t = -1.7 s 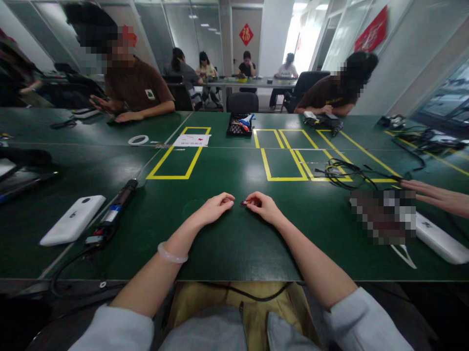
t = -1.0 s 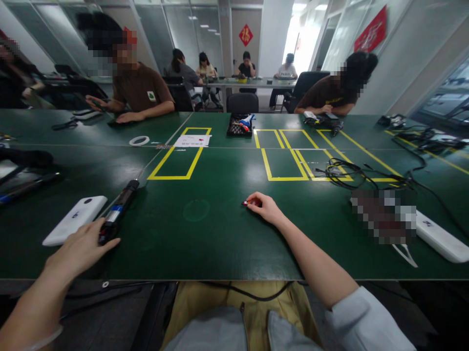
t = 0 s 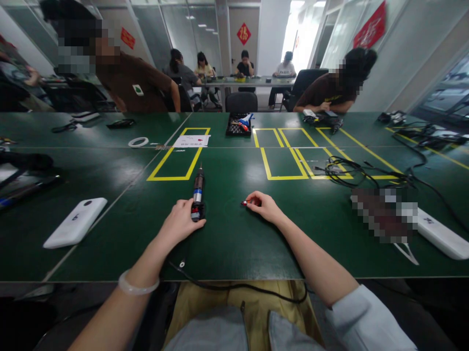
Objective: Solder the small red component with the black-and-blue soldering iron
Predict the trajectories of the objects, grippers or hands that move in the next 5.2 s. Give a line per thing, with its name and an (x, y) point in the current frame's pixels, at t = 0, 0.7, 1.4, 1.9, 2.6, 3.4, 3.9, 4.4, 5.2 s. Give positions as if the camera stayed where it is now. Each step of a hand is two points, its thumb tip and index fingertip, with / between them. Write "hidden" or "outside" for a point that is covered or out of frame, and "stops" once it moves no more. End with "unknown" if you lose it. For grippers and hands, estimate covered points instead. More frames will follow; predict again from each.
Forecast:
black-and-blue soldering iron: (198, 196) (240, 186) (239, 184) (188, 196) (123, 208) stops
left hand: (204, 219)/(196, 202) (248, 212)/(240, 194) (246, 204)/(237, 186) (191, 216)/(182, 199) (124, 227)/(112, 212) (232, 196)/(233, 190) (248, 196)/(251, 190) (249, 200)/(246, 200) (248, 204)/(244, 200)

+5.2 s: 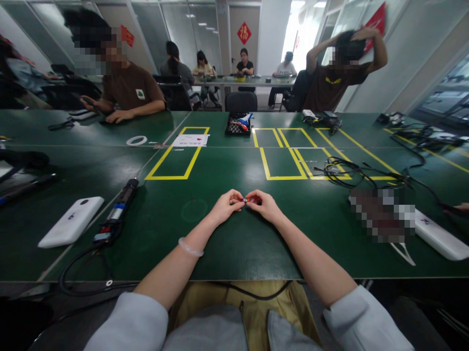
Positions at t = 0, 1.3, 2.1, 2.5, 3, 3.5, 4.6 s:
black-and-blue soldering iron: (118, 210) hidden (241, 185) (241, 186) (239, 186) (177, 201) (118, 210)

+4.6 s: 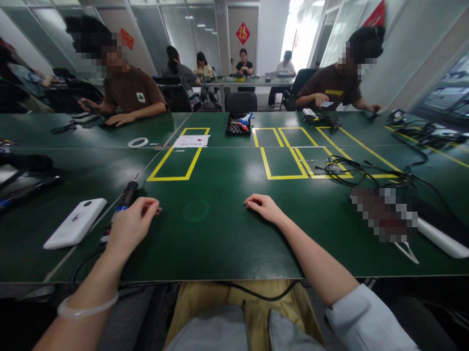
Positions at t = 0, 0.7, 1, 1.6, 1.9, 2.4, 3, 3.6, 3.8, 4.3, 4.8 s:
black-and-blue soldering iron: (122, 205) (122, 205) (122, 205) (122, 205) (122, 205) (122, 205) (122, 205) (119, 213) (118, 213) (171, 199) (237, 186)
left hand: (158, 205)/(157, 204) (249, 198)/(250, 190) (245, 196)/(248, 191) (248, 204)/(245, 202) (247, 204)/(245, 200) (248, 204)/(244, 201) (236, 199)/(236, 201) (125, 236)/(110, 220) (124, 238)/(117, 224) (182, 224)/(174, 213) (245, 213)/(237, 197)

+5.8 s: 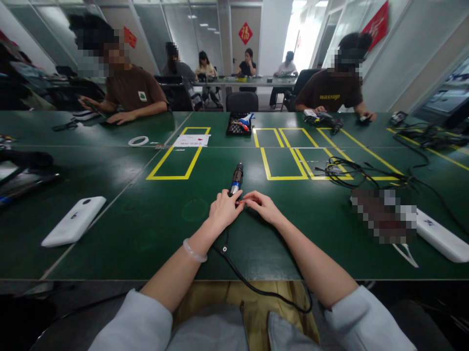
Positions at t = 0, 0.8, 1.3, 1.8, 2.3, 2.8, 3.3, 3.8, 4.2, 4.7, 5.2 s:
black-and-blue soldering iron: (235, 185) (160, 199) (119, 206) (118, 209) (118, 209) (118, 209) (118, 209) (118, 209) (118, 209) (117, 210) (133, 206)
left hand: (244, 203)/(242, 191) (164, 219)/(162, 206) (124, 225)/(119, 214) (170, 203)/(168, 202) (246, 196)/(246, 188) (243, 195)/(246, 193) (246, 202)/(245, 200) (246, 205)/(244, 201) (233, 208)/(235, 202) (131, 227)/(115, 213) (148, 226)/(136, 220)

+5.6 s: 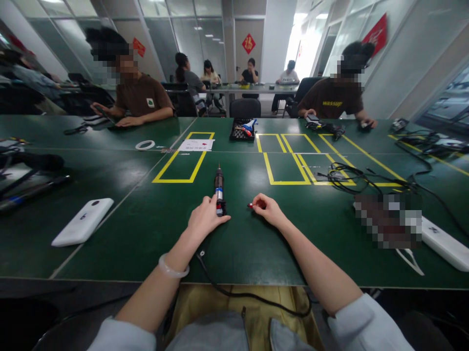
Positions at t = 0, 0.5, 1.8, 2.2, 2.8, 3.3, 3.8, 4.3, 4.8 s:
black-and-blue soldering iron: (219, 192) (242, 190) (166, 202) (122, 208) (122, 208) (121, 212) stops
left hand: (224, 218)/(213, 201) (252, 215)/(244, 194) (169, 219)/(160, 205) (128, 228)/(115, 214) (128, 220)/(120, 221) (244, 205)/(247, 197) (248, 203)/(251, 195) (250, 206)/(249, 205) (250, 210)/(247, 205)

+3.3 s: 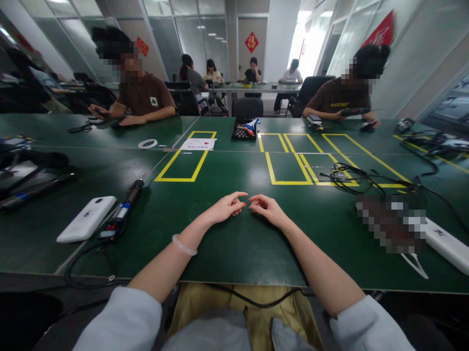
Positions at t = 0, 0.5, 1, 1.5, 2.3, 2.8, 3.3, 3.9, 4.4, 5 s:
black-and-blue soldering iron: (123, 210) (123, 210) (123, 210) (123, 210) (123, 210) (150, 205) (173, 201) (246, 192) stops
left hand: (246, 204)/(249, 196) (250, 202)/(253, 194) (252, 205)/(250, 204) (252, 209)/(249, 205) (183, 213)/(178, 199) unknown

